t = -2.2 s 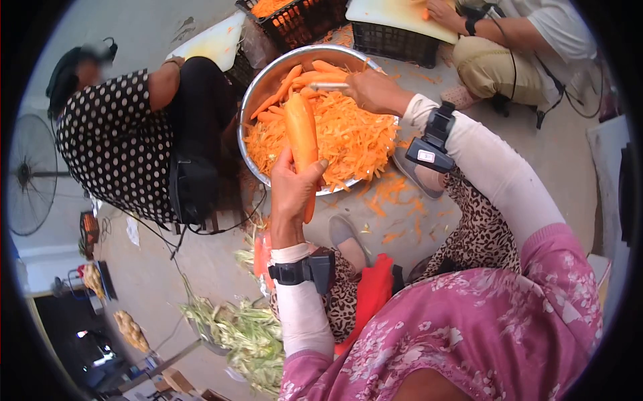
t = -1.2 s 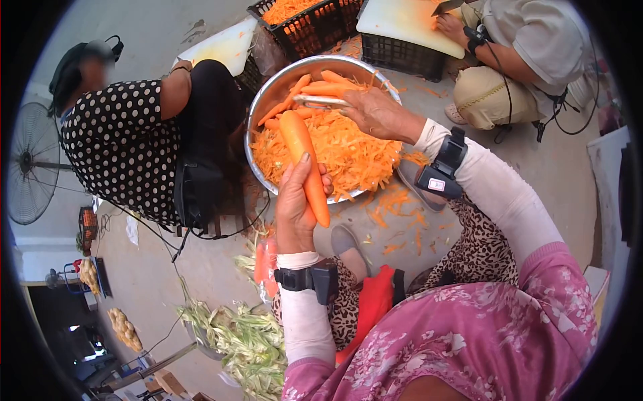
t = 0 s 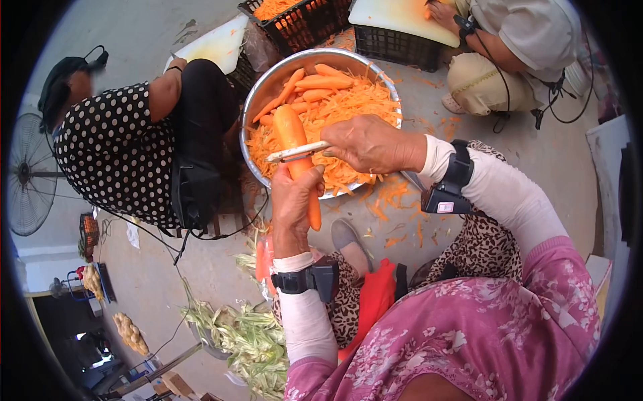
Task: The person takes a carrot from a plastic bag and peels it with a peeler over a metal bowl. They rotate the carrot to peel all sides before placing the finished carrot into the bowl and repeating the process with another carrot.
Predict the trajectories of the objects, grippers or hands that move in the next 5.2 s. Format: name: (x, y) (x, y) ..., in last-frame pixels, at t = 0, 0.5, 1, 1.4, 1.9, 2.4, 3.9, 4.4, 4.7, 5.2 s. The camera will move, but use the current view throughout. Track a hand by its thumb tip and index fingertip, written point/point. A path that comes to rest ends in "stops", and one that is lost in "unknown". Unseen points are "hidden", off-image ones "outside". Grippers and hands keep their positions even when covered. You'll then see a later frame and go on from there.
large orange carrot: (299, 163) (313, 158) (298, 162) (309, 159) (304, 161) (302, 161) (310, 160) (297, 164) (301, 165) (313, 166)
metal vegetable peeler: (304, 150) (337, 95) (304, 155) (336, 101) (308, 147) (317, 102) (336, 93) (302, 148) (300, 125) (318, 102)
left hand: (322, 168)/(311, 157) (332, 174)/(322, 160) (313, 162)/(310, 147) (335, 178)/(321, 152) (328, 163)/(315, 155) (323, 156)/(312, 151) (330, 176)/(320, 151) (314, 163)/(306, 148) (318, 166)/(310, 149) (328, 169)/(321, 153)
right hand: (333, 153)/(338, 147) (351, 102)/(353, 100) (332, 158)/(337, 152) (344, 105)/(348, 100) (336, 147)/(340, 140) (339, 110)/(347, 104) (350, 103)/(356, 100) (331, 152)/(336, 145) (328, 131)/(332, 126) (342, 112)/(341, 106)

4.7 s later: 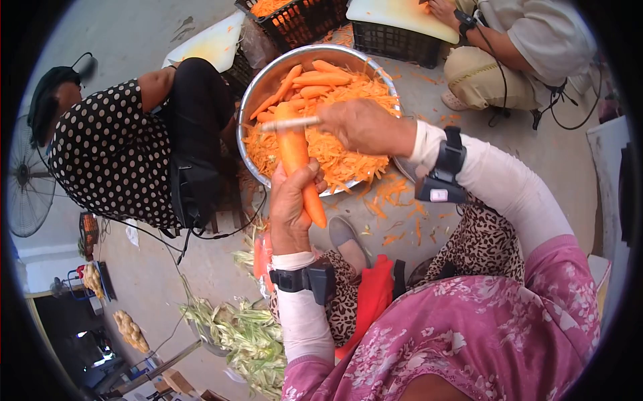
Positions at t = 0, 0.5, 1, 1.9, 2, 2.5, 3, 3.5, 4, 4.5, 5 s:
metal vegetable peeler: (296, 123) (316, 100) (322, 81) (303, 137) (303, 132) (299, 131) (295, 125) (325, 85) (298, 152) (325, 89) (298, 130)
left hand: (315, 165)/(307, 148) (325, 168)/(318, 152) (315, 163)/(310, 152) (308, 158)/(305, 143) (308, 159)/(305, 143) (309, 159)/(305, 145) (306, 170)/(305, 148) (317, 166)/(312, 148) (315, 163)/(304, 149) (309, 157)/(301, 147) (301, 155)/(307, 145)
right hand: (325, 130)/(329, 124) (339, 110)/(338, 104) (334, 94)/(337, 92) (326, 144)/(337, 136) (325, 136)/(334, 130) (325, 134)/(332, 127) (321, 132)/(325, 126) (343, 98)/(348, 95) (325, 155)/(330, 147) (341, 99)/(349, 98) (329, 143)/(330, 136)

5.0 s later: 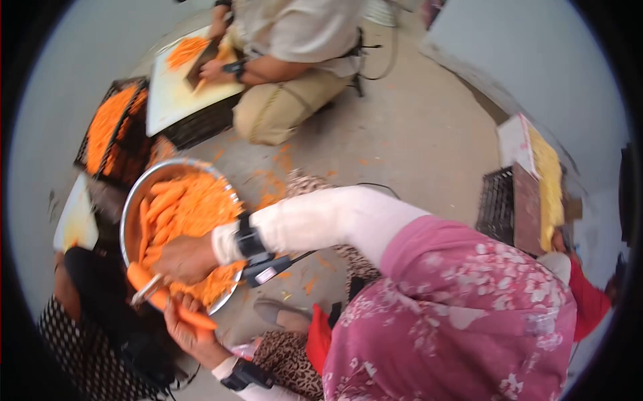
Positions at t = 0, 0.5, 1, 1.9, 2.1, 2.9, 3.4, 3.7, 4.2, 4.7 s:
large orange carrot: (168, 302) (172, 300) (167, 294) (166, 288) (166, 286) (165, 291) (165, 295) (163, 299) (161, 310) (157, 309)
metal vegetable peeler: (151, 287) (152, 287) (151, 284) (158, 268) (158, 261) (155, 274) (154, 276) (141, 264) (148, 303) (140, 291)
left hand: (167, 301)/(168, 289) (175, 296)/(175, 290) (173, 291)/(172, 284) (167, 285)/(168, 281) (167, 279)/(167, 276) (161, 282)/(165, 287) (165, 285)/(165, 286) (163, 289)/(163, 289) (162, 304)/(157, 296) (159, 303)/(156, 293)
right hand: (176, 281)/(174, 274) (174, 282)/(171, 274) (179, 282)/(172, 271) (187, 260)/(182, 252) (184, 258)/(179, 248) (184, 265)/(180, 260) (175, 263)/(171, 257) (159, 259)/(156, 249) (163, 291)/(156, 285) (156, 282)/(152, 273)

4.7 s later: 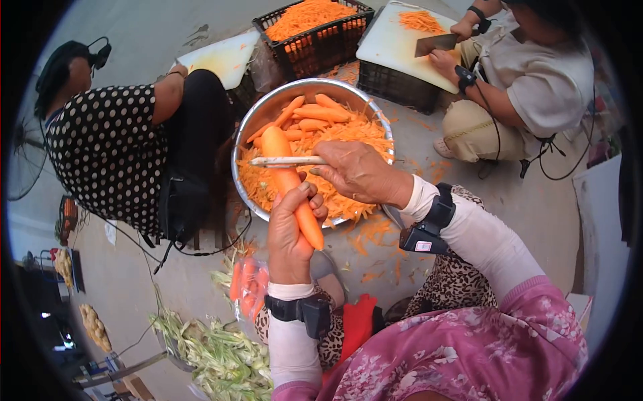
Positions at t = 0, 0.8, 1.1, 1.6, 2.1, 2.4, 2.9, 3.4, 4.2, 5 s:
large orange carrot: (291, 187) (293, 192) (292, 188) (275, 198) (270, 203) (278, 206) (279, 206) (299, 198) (305, 199) (298, 201)
metal vegetable peeler: (294, 160) (293, 167) (290, 167) (275, 181) (268, 196) (285, 136) (287, 197) (323, 119) (327, 125) (307, 133)
left hand: (305, 185)/(302, 176) (309, 189)/(303, 187) (302, 186)/(302, 184) (294, 196)/(291, 190) (294, 208)/(279, 196) (303, 214)/(288, 200) (294, 206)/(290, 197) (316, 206)/(312, 192) (321, 214)/(320, 190) (314, 210)/(314, 186)
right hand: (321, 169)/(325, 159) (323, 174)/(329, 163) (319, 174)/(323, 168) (306, 186)/(311, 177) (298, 200)/(306, 191) (306, 146)/(309, 139) (316, 200)/(324, 188) (341, 130)/(348, 127) (344, 131)/(349, 126) (332, 149)/(336, 143)

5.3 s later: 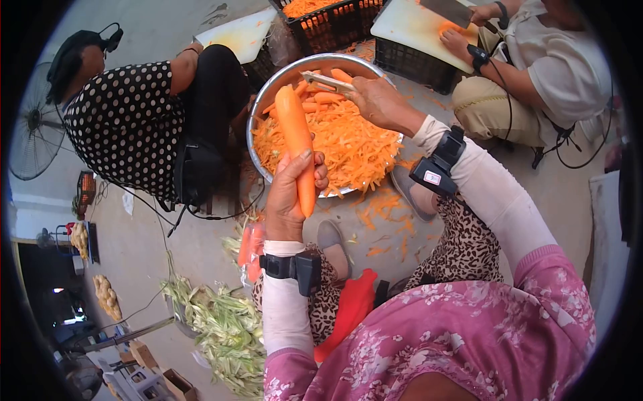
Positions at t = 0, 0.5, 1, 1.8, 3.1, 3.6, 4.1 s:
metal vegetable peeler: (332, 83) (315, 95) (312, 93) (314, 96) (329, 95) (306, 144) (334, 79)
left hand: (307, 155)/(314, 137) (313, 157)/(313, 142) (321, 160)/(315, 152) (322, 163)/(320, 148) (328, 165)/(323, 149) (325, 162)/(316, 153) (323, 153)/(320, 143)
right hand: (351, 98)/(356, 96) (334, 115)/(344, 111) (335, 105)/(343, 103) (338, 107)/(343, 104) (342, 99)/(347, 96) (332, 144)/(338, 139) (354, 91)/(360, 90)

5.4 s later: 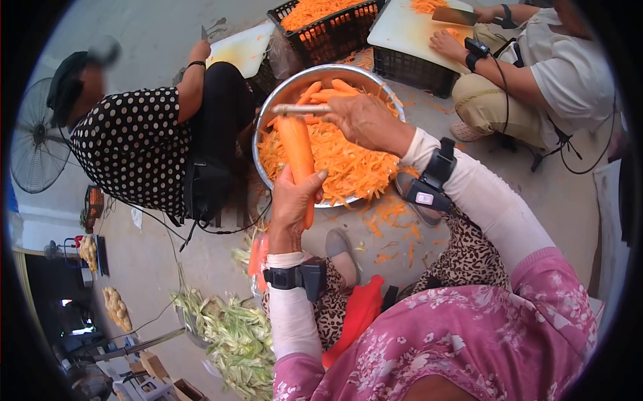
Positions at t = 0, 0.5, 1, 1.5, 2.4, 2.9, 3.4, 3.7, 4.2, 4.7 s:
large orange carrot: (301, 168) (294, 165) (299, 167) (312, 171) (315, 166) (302, 168) (305, 162) (306, 165) (317, 169) (309, 164)
metal vegetable peeler: (307, 109) (305, 154) (314, 127) (320, 112) (339, 109) (312, 154) (337, 92) (312, 152) (328, 111) (337, 98)
left hand: (324, 173)/(314, 162) (318, 172)/(308, 169) (315, 170)/(310, 168) (327, 179)/(322, 168) (334, 186)/(331, 165) (310, 170)/(316, 157) (325, 171)/(320, 157) (328, 173)/(318, 164) (336, 177)/(328, 167) (328, 175)/(321, 166)
right hand: (331, 120)/(339, 116) (328, 152)/(341, 147) (333, 137)/(341, 131) (337, 121)/(344, 119) (349, 112)/(358, 110) (338, 159)/(346, 152) (352, 105)/(359, 105) (338, 159)/(347, 153) (344, 119)/(351, 118) (348, 110)/(358, 109)

